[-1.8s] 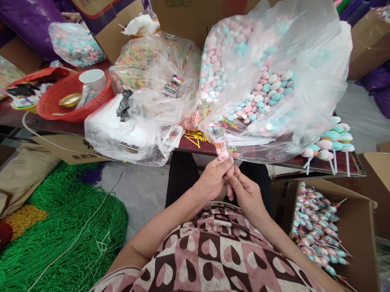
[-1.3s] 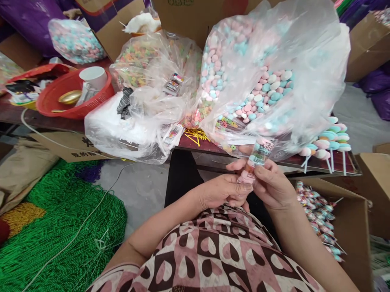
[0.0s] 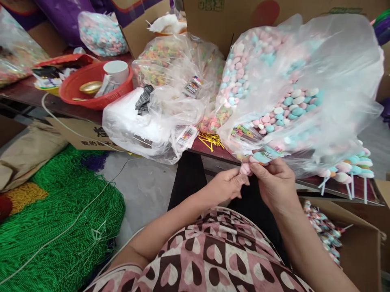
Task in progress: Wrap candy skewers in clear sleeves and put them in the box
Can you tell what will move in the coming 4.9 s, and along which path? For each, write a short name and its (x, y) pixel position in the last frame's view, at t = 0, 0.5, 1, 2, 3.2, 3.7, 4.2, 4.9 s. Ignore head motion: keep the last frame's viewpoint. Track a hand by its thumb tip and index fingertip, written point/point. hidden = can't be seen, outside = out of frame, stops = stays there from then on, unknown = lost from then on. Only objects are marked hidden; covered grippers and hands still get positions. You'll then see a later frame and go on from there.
wrapped candy skewer with pink bottom candy: (261, 159) (184, 138) (185, 138) (216, 142) (244, 150) (256, 161) (245, 148) (243, 151)
gold twist tie: hidden hidden (215, 142) (213, 160) (226, 162) (240, 179) (237, 164) (238, 167)
left hand: (250, 176)/(245, 185) (189, 151)/(192, 157) (191, 150)/(194, 156) (215, 162)/(212, 168) (230, 162)/(232, 178) (240, 173)/(236, 189) (236, 163)/(232, 173) (238, 163)/(233, 169)
right hand: (251, 164)/(253, 156) (212, 150)/(214, 148) (218, 145)/(218, 145) (222, 162)/(219, 164) (234, 169)/(237, 175) (242, 180)/(242, 176) (240, 167)/(241, 170) (239, 171)/(236, 162)

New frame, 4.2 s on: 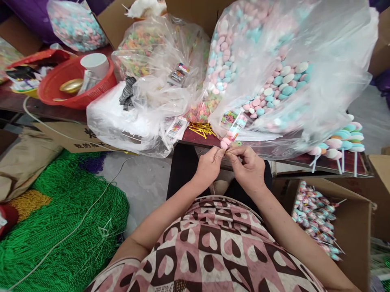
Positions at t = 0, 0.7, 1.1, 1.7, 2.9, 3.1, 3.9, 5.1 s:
wrapped candy skewer with pink bottom candy: (233, 133) (231, 137) (231, 137) (229, 140) (224, 173) (222, 172) (206, 151) (330, 240)
left hand: (225, 150)/(223, 160) (226, 149)/(223, 156) (227, 149)/(223, 157) (224, 154)/(225, 158) (223, 153)/(241, 143) (224, 163)/(239, 181) (205, 148)/(212, 163) (235, 159)/(234, 164)
right hand: (229, 153)/(230, 156) (229, 157)/(225, 149) (229, 154)/(224, 150) (227, 151)/(226, 153) (221, 164)/(222, 165) (231, 150)/(230, 154) (215, 165)/(213, 167) (333, 224)/(341, 234)

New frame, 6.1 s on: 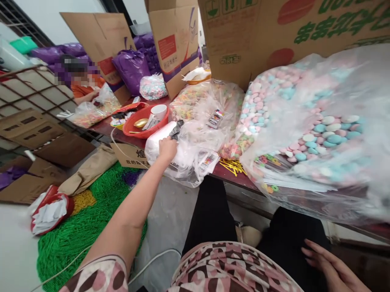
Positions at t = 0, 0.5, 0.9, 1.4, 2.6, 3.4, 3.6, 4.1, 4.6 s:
clear printed candy sleeve: hidden hidden hidden hidden (274, 199) (295, 221) (293, 220) (306, 224) (308, 225)
left hand: (177, 143)/(176, 145) (175, 143)/(172, 140) (176, 141)/(173, 142) (175, 143)/(173, 143) (258, 196)/(260, 193) (284, 202)/(269, 212) (285, 204)/(275, 213) (307, 225)/(290, 223) (297, 212)/(290, 219)

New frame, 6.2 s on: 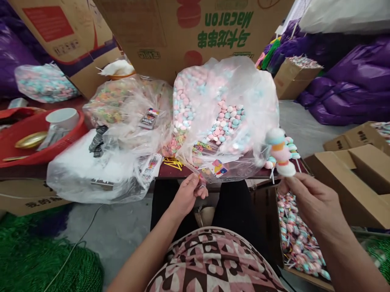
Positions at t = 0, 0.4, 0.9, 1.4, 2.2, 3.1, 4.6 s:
clear printed candy sleeve: (213, 171) (218, 179) (220, 187) (222, 187) (223, 190) (224, 196) (204, 170)
blue, pink and white candy skewer: (281, 156) (254, 184) (253, 188) (257, 189) (257, 188) (249, 197) (217, 178)
left hand: (199, 174)/(202, 183) (201, 179)/(204, 186) (206, 184)/(206, 190) (205, 187)/(206, 191) (206, 189)/(207, 192) (209, 192)/(208, 195) (205, 154)/(207, 149)
right hand: (286, 177)/(282, 183) (279, 197)/(271, 195) (280, 198)/(277, 196) (282, 198)/(280, 196) (282, 197)/(280, 196) (277, 201)/(274, 200) (236, 196)/(233, 194)

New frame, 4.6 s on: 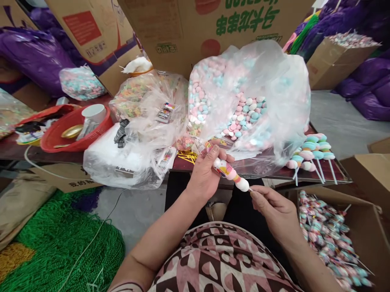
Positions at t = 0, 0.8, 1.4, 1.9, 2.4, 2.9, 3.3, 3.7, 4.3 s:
clear printed candy sleeve: (218, 163) (209, 152) (207, 146) (206, 150) (204, 150) (204, 156) (202, 153) (218, 149) (220, 149)
blue, pink and white candy skewer: (230, 173) (217, 161) (215, 155) (212, 157) (208, 155) (210, 163) (207, 158) (220, 153) (221, 152)
left hand: (220, 147)/(221, 142) (219, 148)/(223, 148) (209, 148)/(215, 143) (220, 151)/(224, 156) (224, 155)/(219, 149) (211, 150)/(214, 148) (217, 154)/(220, 155) (215, 157)/(223, 154) (227, 168)/(229, 167)
right hand: (251, 193)/(247, 191) (234, 185)/(227, 186) (235, 185)/(226, 184) (229, 185)/(222, 189) (224, 185)/(218, 187) (232, 189)/(225, 194) (224, 187)/(218, 187) (232, 186)/(226, 189) (230, 184)/(225, 190)

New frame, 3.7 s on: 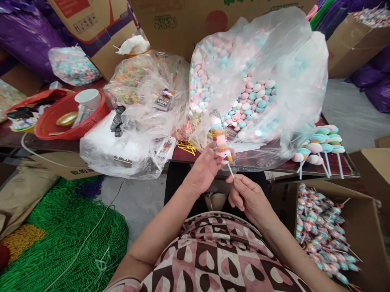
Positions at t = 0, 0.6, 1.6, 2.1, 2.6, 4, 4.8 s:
clear printed candy sleeve: (220, 140) (223, 139) (228, 146) (226, 146) (228, 150) (222, 146) (207, 148)
blue, pink and white candy skewer: (222, 144) (223, 142) (228, 148) (225, 148) (227, 150) (223, 153) (208, 151)
left hand: (217, 148)/(225, 145) (230, 159)/(231, 158) (230, 164)/(229, 166) (228, 161)/(230, 161) unknown
right hand: (234, 178)/(227, 181) (231, 177)/(226, 182) (233, 163)/(230, 160) (232, 160)/(230, 160) (230, 170)/(227, 172) (229, 179)/(225, 180) (219, 187)/(217, 190)

